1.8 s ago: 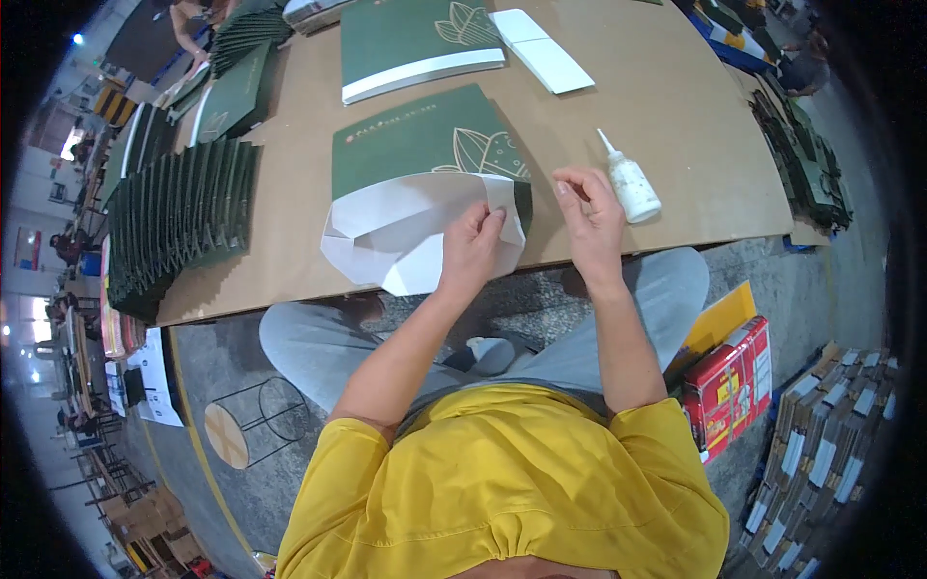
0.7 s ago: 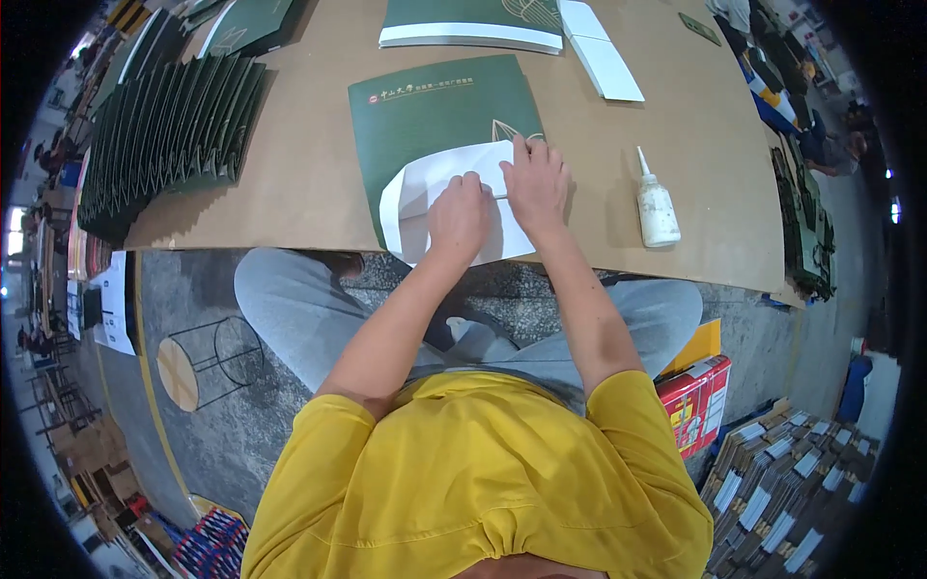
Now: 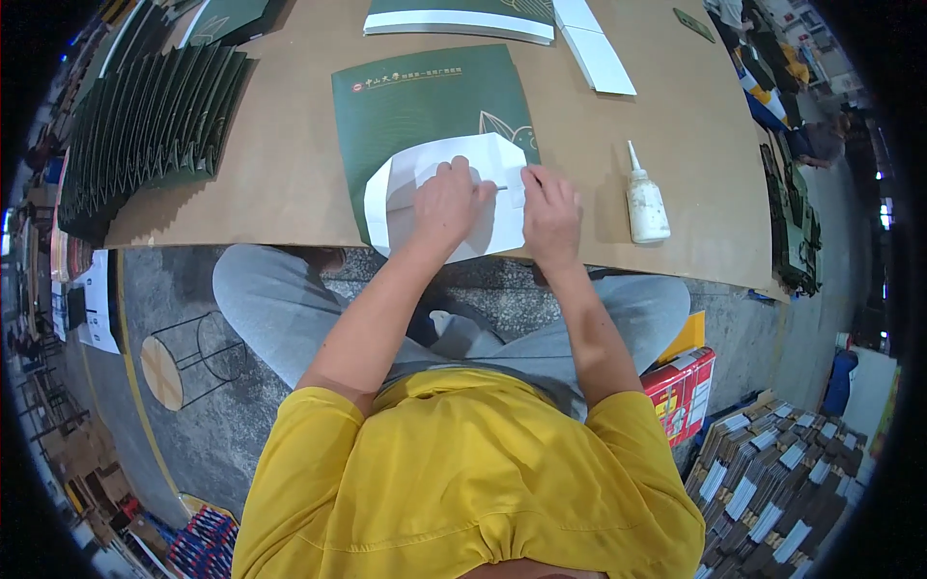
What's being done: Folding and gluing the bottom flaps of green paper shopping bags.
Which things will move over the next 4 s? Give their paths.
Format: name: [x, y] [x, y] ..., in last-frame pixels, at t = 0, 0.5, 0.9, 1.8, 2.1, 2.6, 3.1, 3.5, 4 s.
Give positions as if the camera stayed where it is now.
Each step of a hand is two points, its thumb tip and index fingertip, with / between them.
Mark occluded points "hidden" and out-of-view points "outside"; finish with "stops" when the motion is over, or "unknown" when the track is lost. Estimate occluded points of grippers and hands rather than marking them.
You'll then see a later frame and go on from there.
left hand: [483, 184]/[461, 176] [489, 192]/[456, 177] [476, 183]/[455, 179] [421, 210]/[381, 170] [371, 192]/[380, 170] [369, 179]/[368, 161] [385, 196]/[393, 181] [398, 228]/[412, 194] [373, 246]/[400, 212]
right hand: [529, 196]/[524, 174] [512, 202]/[518, 176] [496, 200]/[492, 167] [460, 231]/[487, 174] [525, 170]/[526, 151] [530, 167]/[525, 150] [515, 184]/[510, 175] [530, 219]/[509, 195] [527, 263]/[524, 217]

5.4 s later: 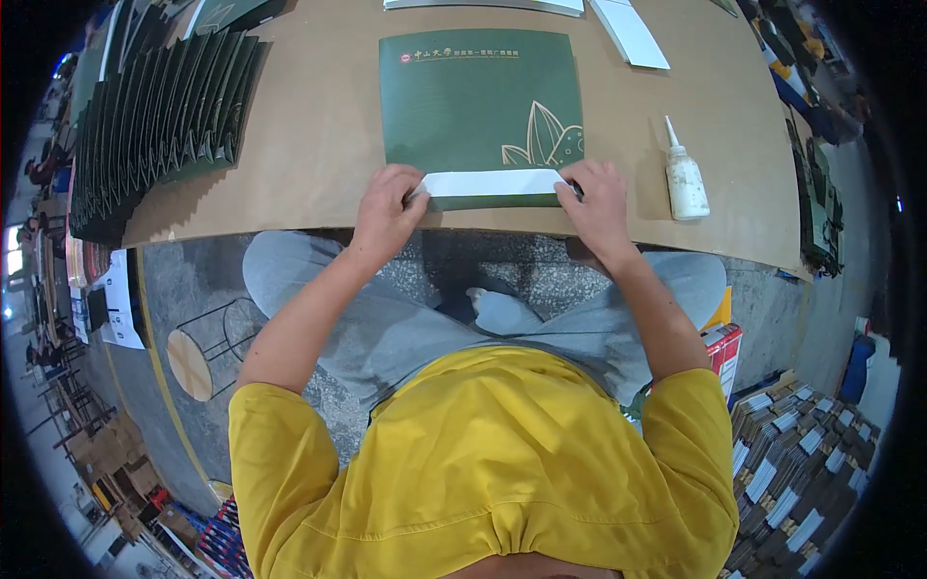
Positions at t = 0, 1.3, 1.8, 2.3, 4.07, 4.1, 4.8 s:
green paper shopping bag: [482, 119] [487, 117] [489, 102] [480, 91] [492, 109] [489, 109] [484, 109]
white glue bottle: [685, 182] [690, 178] [516, 164] [465, 155] [590, 197] [573, 199] [483, 205]
left hand: [424, 199]/[420, 182] [414, 153]/[410, 146] [423, 154]/[425, 142] [427, 155]/[432, 144] [420, 209]/[422, 181] stops
right hand: [567, 187]/[563, 168] [684, 194]/[713, 184] [530, 181]/[552, 120] [487, 165]/[475, 124] [597, 207]/[632, 155] [576, 211]/[609, 154] [489, 212]/[491, 164]

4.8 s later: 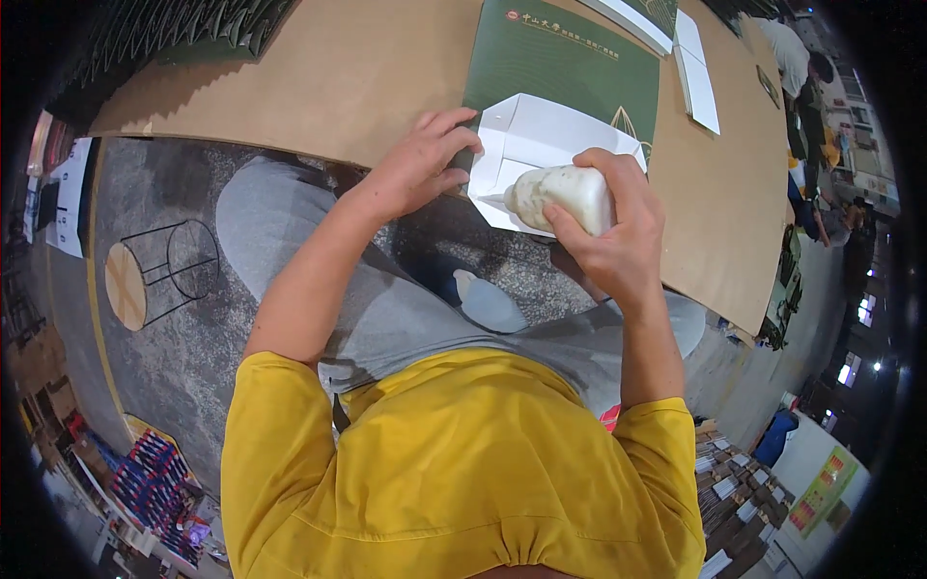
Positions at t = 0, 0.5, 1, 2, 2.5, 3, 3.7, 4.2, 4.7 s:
green paper shopping bag: [562, 101] [565, 104] [580, 112] [587, 119] [587, 117] [583, 121] [587, 118] [588, 137] [580, 123]
white glue bottle: [558, 198] [577, 225] [628, 242] [684, 258] [688, 263] [700, 239] [710, 245] stops
left hand: [457, 174]/[474, 147] [457, 173]/[474, 148] [451, 173]/[467, 144] [441, 171]/[459, 144] [443, 164]/[460, 141] [443, 136]/[460, 98] [450, 134]/[473, 115] [432, 207]/[459, 157] [477, 160]/[462, 138]
right hand: [558, 207]/[583, 162] [573, 233]/[600, 190] [619, 249]/[650, 215] [681, 261]/[711, 244] [683, 268]/[711, 251] [701, 253]/[706, 251] [629, 197]/[627, 172] [582, 259]/[598, 214] [586, 198]/[619, 183]

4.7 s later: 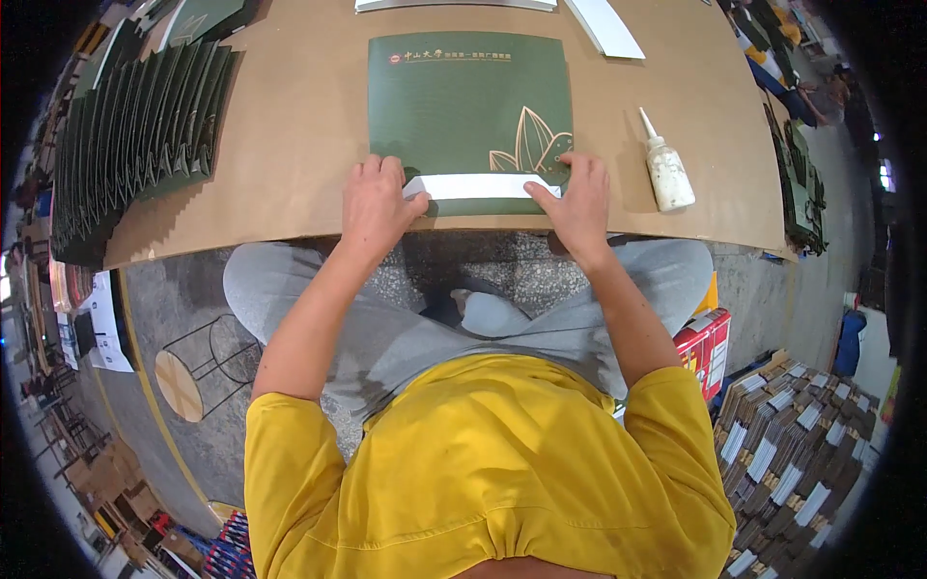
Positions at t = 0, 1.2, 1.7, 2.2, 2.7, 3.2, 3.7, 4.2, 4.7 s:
green paper shopping bag: [471, 124] [236, 80] [229, 97] hidden hidden hidden hidden hidden hidden
green paper shopping bag: outside outside outside [455, 114] [467, 192] [464, 193] [514, 133] [453, 146] [449, 168]
left hand: [416, 193]/[395, 180] [191, 125]/[186, 105] [221, 156]/[208, 134] [329, 129]/[332, 106] [400, 128]/[374, 127] [381, 115]/[372, 115] [409, 20]/[406, 40] [367, 75]/[352, 66] [416, 163]/[375, 130]
right hand: [533, 186]/[560, 158] [242, 153]/[261, 121] [471, 8]/outside [491, 207]/[490, 181] [501, 227]/[505, 178] [505, 222]/[506, 173] [623, 159]/[639, 100] [531, 176]/[558, 118] [498, 151]/[534, 99]

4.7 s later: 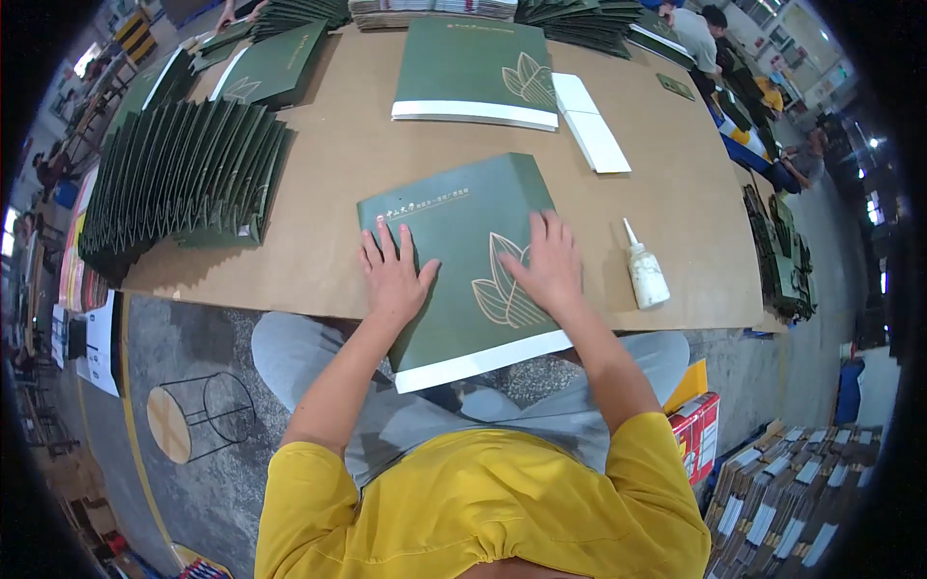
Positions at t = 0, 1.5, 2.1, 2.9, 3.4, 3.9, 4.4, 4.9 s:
green paper shopping bag: [466, 268] [498, 245] [490, 247] [504, 246] [503, 248] [502, 247] [493, 227] [492, 218]
left hand: [436, 260]/[404, 225] [456, 199]/[435, 164] [411, 261]/[402, 239] [397, 310]/[414, 283] [398, 310]/[417, 283] [390, 308]/[410, 283] [397, 275]/[399, 271] [395, 276]/[396, 267]
right hand: [507, 256]/[541, 211] [524, 228]/[550, 205] [517, 279]/[554, 239] [582, 307]/[567, 286] [583, 318]/[569, 296] [582, 316]/[566, 303] [585, 279]/[569, 274] [572, 226]/[557, 213]

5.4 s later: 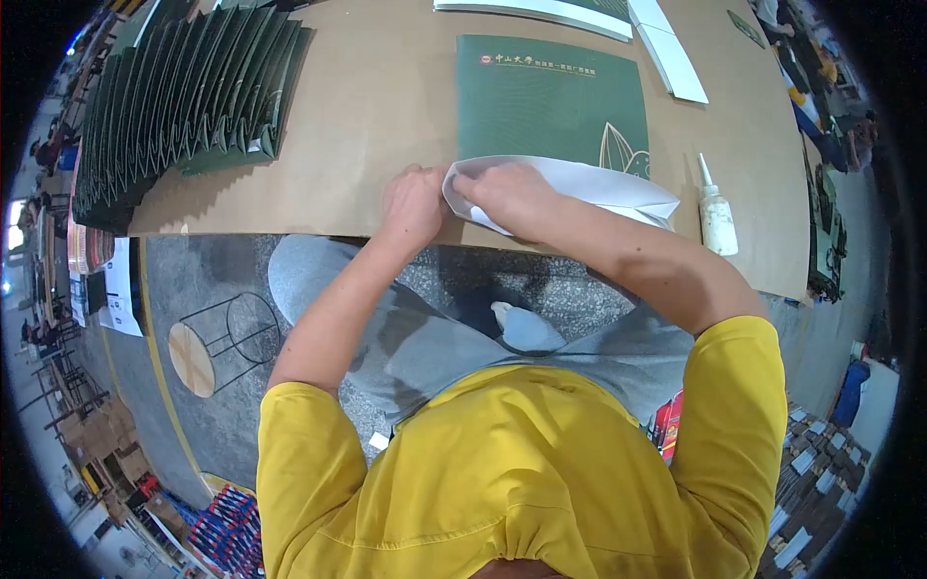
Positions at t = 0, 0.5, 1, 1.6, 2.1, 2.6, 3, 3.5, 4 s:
left hand: [439, 188]/[439, 180] [462, 177]/[460, 169] [469, 175]/[461, 170] [602, 225]/[613, 209] [626, 218]/[622, 209] [615, 221]/[620, 206] [613, 220]/[620, 205] [563, 134]/[574, 131] [530, 135]/[540, 145]
right hand: [477, 198]/[472, 191] [489, 221]/[479, 206] [664, 204]/[659, 194] [638, 223]/[626, 226] [642, 215]/[629, 209] [650, 211]/[652, 216] [636, 197]/[641, 198] [576, 175]/[598, 149] [538, 181]/[581, 140]

